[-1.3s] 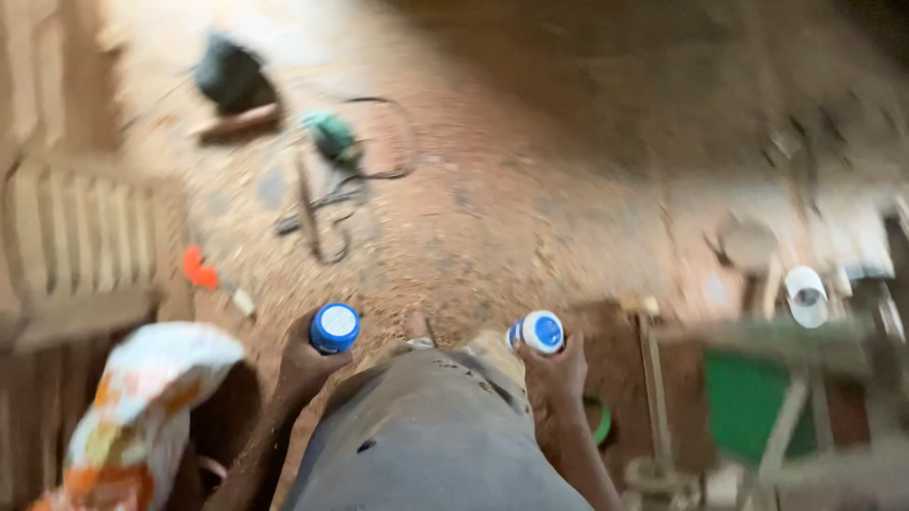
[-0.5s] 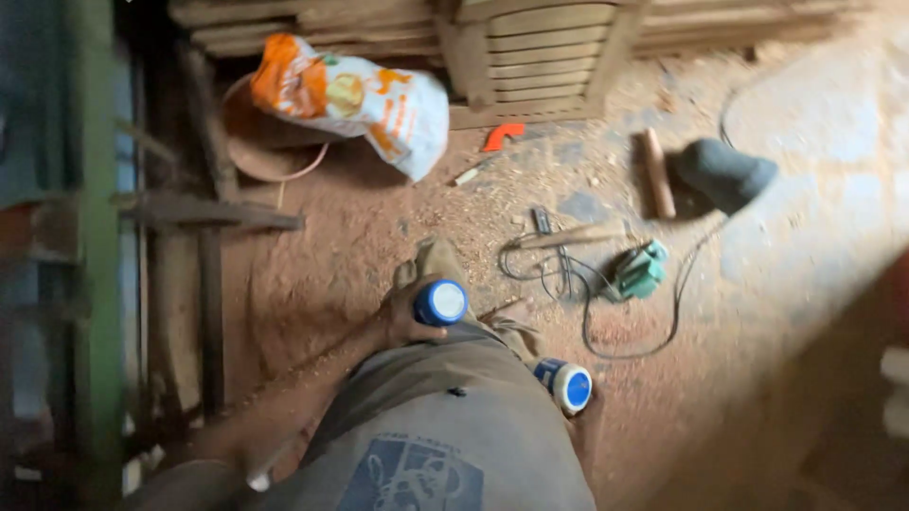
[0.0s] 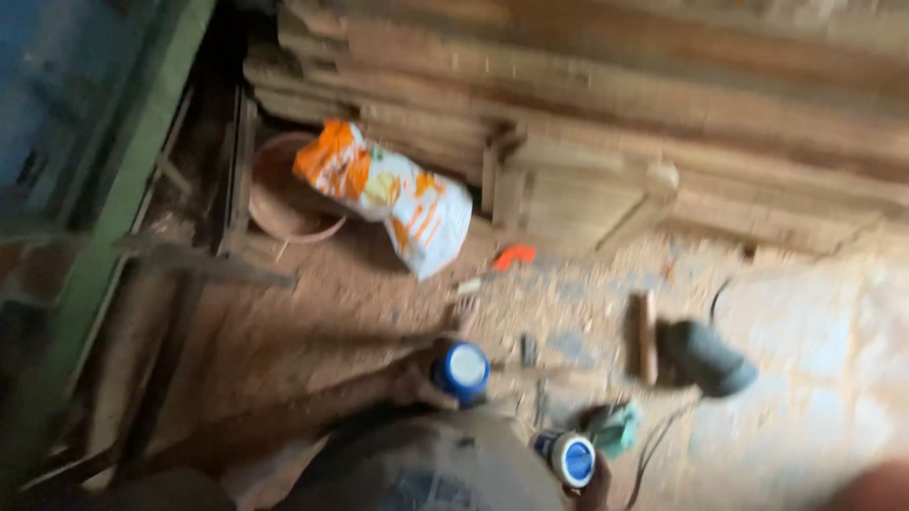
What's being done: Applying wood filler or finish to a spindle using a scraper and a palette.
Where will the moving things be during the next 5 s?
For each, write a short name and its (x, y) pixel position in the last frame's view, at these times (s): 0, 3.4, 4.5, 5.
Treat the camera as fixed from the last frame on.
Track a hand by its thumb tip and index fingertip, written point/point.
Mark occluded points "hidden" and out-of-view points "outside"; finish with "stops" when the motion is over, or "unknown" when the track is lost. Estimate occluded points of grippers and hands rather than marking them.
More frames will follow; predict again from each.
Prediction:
blue plastic jar: (462, 370) hidden (681, 346) (682, 380)
white jar with blue label: (567, 457) hidden (638, 333) (650, 370)
white lid with blue centre: (575, 460) hidden (649, 334) (656, 369)
dark floral-patterned laminate sheet: hidden (605, 424) (601, 351) (601, 351)
green electric planer: (614, 427) (614, 427) (619, 423) (591, 454)
right hand: (534, 474)/(575, 449) (547, 458)/(548, 457) (610, 446)/(628, 445) (578, 469)/(587, 472)

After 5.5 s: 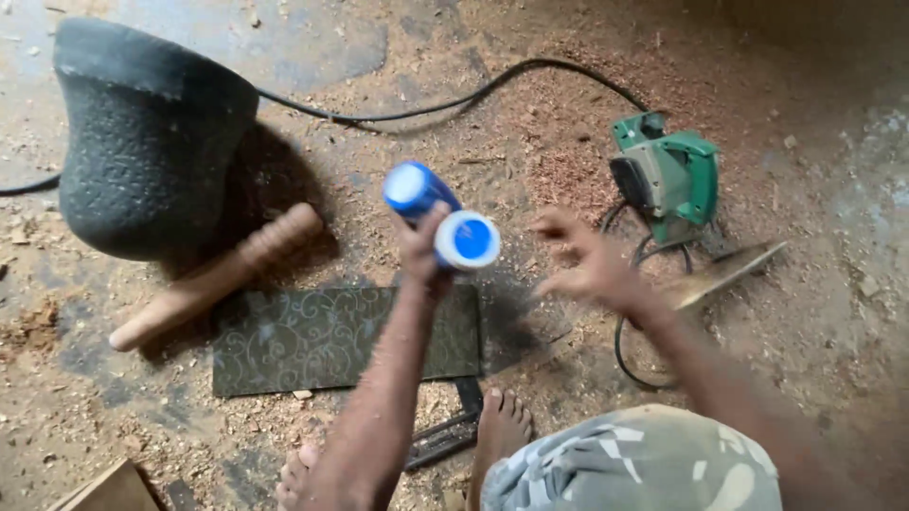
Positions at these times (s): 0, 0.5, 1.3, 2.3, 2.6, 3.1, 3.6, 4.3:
blue plastic jar: (419, 194) (562, 244) (549, 254) (550, 274) (545, 292) (540, 318) (572, 342) hidden
white jar with blue label: (463, 241) (610, 270) (603, 270) stops
white lid with blue centre: (470, 240) (618, 270) stops
dark floral-patterned laminate sheet: (345, 338) (345, 338) (379, 317) (418, 246) stops
left hand: (440, 205)/(413, 184) (567, 268)/(537, 214) (403, 268)/(391, 260) (542, 322)/(528, 243) (554, 328)/(542, 265) (531, 354)/(542, 289) (473, 281)/(470, 239) (381, 80)/(361, 45)
right hand: (542, 281)/(549, 216) (587, 281)/(634, 257) (495, 284)/(496, 285) (537, 277)/(568, 243) (532, 279)/(553, 264) (541, 348)/(547, 289) (564, 365)/(572, 325) (604, 240)/(605, 230)

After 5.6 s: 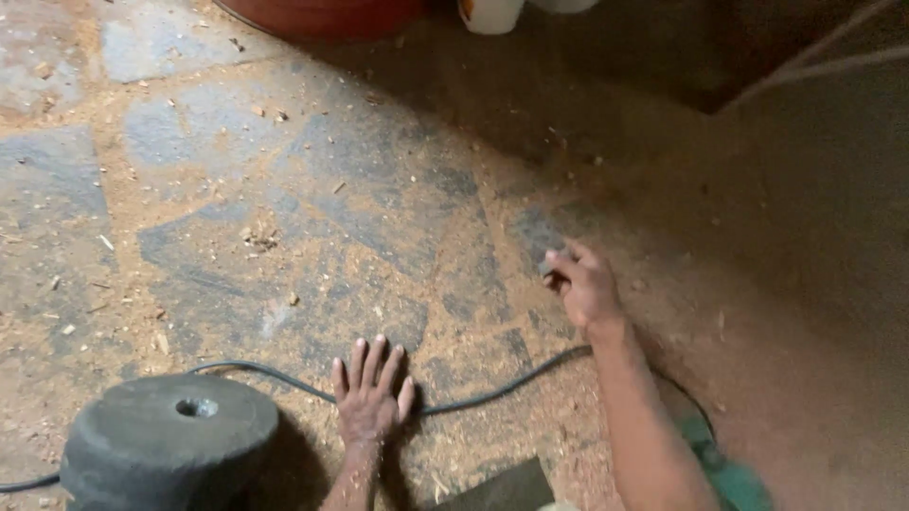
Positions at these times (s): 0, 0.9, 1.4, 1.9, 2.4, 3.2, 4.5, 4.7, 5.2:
dark floral-patterned laminate sheet: (497, 491) (497, 491) (497, 491) (497, 491) (497, 491) (497, 491) outside outside outside
small flat rectangular scraper: (551, 265) outside outside outside outside hidden outside outside outside
left hand: (407, 376)/(394, 343) outside outside outside outside outside outside outside outside
right hand: (553, 252)/(549, 242) outside outside outside outside/(512, 504) outside outside outside outside

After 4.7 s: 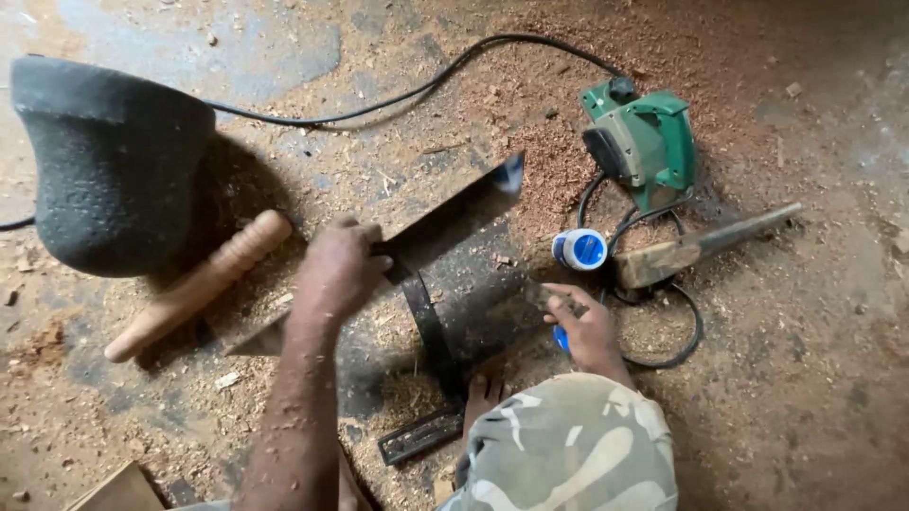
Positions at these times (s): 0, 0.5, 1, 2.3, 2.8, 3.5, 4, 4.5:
white jar with blue label: (579, 248) (579, 248) (581, 247) (526, 284) (398, 199) (386, 202) (419, 203) (427, 202)
white lid with blue centre: (588, 248) (588, 248) (591, 248) (595, 234) (568, 249) stops
small flat rectangular scraper: (547, 298) (540, 285) (508, 320) (535, 335) (535, 335) hidden hidden hidden
left hand: (386, 271)/(382, 254) (439, 231)/(445, 235) (500, 300)/(491, 285) (532, 328)/(539, 259) (437, 225)/(395, 186) (409, 214)/(366, 177) (440, 224)/(404, 169) (440, 224)/(418, 170)
right hand: (549, 305)/(543, 293) (551, 283)/(552, 270) (565, 259)/(595, 228) (623, 197)/(586, 202) (571, 252)/(577, 240) (508, 346)/(520, 321) (506, 335)/(521, 321) (604, 373)/(601, 358)

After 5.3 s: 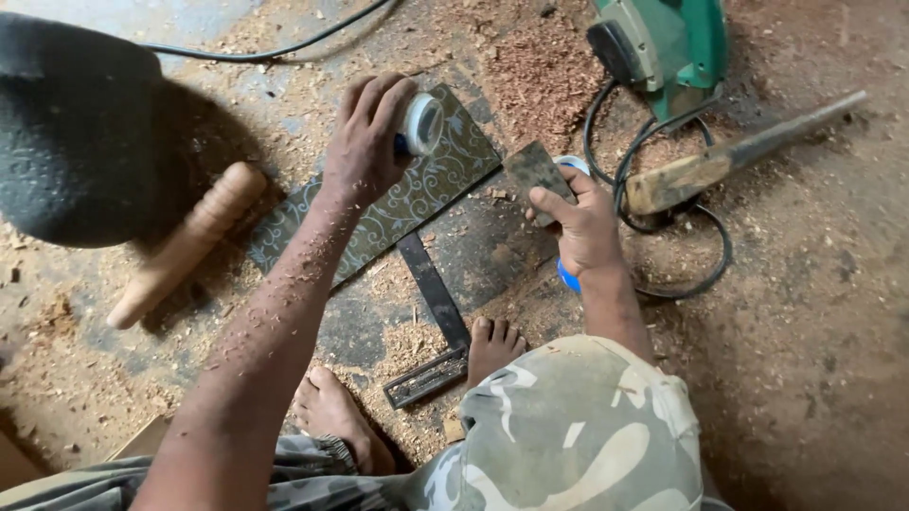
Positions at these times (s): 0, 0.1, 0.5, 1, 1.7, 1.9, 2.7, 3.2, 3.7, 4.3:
white jar with blue label: (418, 126) (415, 123) (415, 122) (424, 117) (431, 102) (433, 101) (425, 98) stops
small flat rectangular scraper: (538, 179) (535, 173) (545, 186) (509, 146) (476, 103) (476, 101) (465, 94) (459, 92) stops
left hand: (414, 152)/(409, 80) (415, 152)/(409, 78) (412, 153)/(408, 77) (414, 131)/(422, 70) (422, 107)/(440, 57) (422, 107)/(441, 52) (414, 111)/(424, 50) (412, 113)/(421, 45) (413, 121)/(417, 52) (413, 116)/(416, 54)
right hand: (537, 193)/(543, 171) (533, 188)/(539, 172) (542, 193)/(537, 191) (512, 156)/(508, 140) (491, 121)/(484, 107) (490, 118)/(485, 103) (482, 118)/(477, 100) (482, 112)/(470, 99) stops

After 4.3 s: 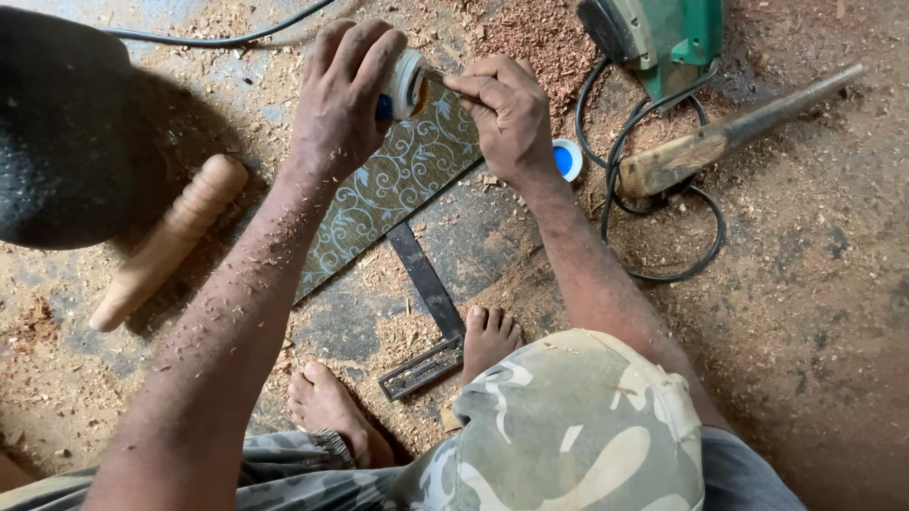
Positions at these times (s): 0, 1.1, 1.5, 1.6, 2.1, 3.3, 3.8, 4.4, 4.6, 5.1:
white jar with blue label: (402, 85) (386, 83) (345, 130) (341, 131) (328, 142) (468, 194) (482, 249) (518, 237) (528, 245) (532, 194)
white lid with blue centre: (565, 159) (565, 159) (565, 159) (565, 159) (565, 159) (510, 174) (528, 221) (550, 213) (549, 239) (553, 190)
small flat rectangular scraper: (439, 78) (431, 121) (425, 163) (425, 158) (421, 199) hidden (419, 205) stops
left hand: (397, 100)/(396, 33) (395, 110)/(354, 42) (370, 145)/(316, 103) (365, 148)/(312, 109) (363, 152)/(305, 110) (471, 235)/(472, 177) (483, 258)/(507, 242) (504, 278)/(505, 221) (504, 240)/(514, 204) (497, 198)/(517, 154)
right hand: (464, 95)/(451, 85) (456, 124)/(442, 118) (446, 181)/(432, 166) (444, 179)/(435, 171) (434, 198)/(435, 182) (507, 210)/(489, 150) (538, 269)/(503, 215) (528, 232)/(528, 200) (535, 201)/(521, 227) (544, 146)/(532, 181)

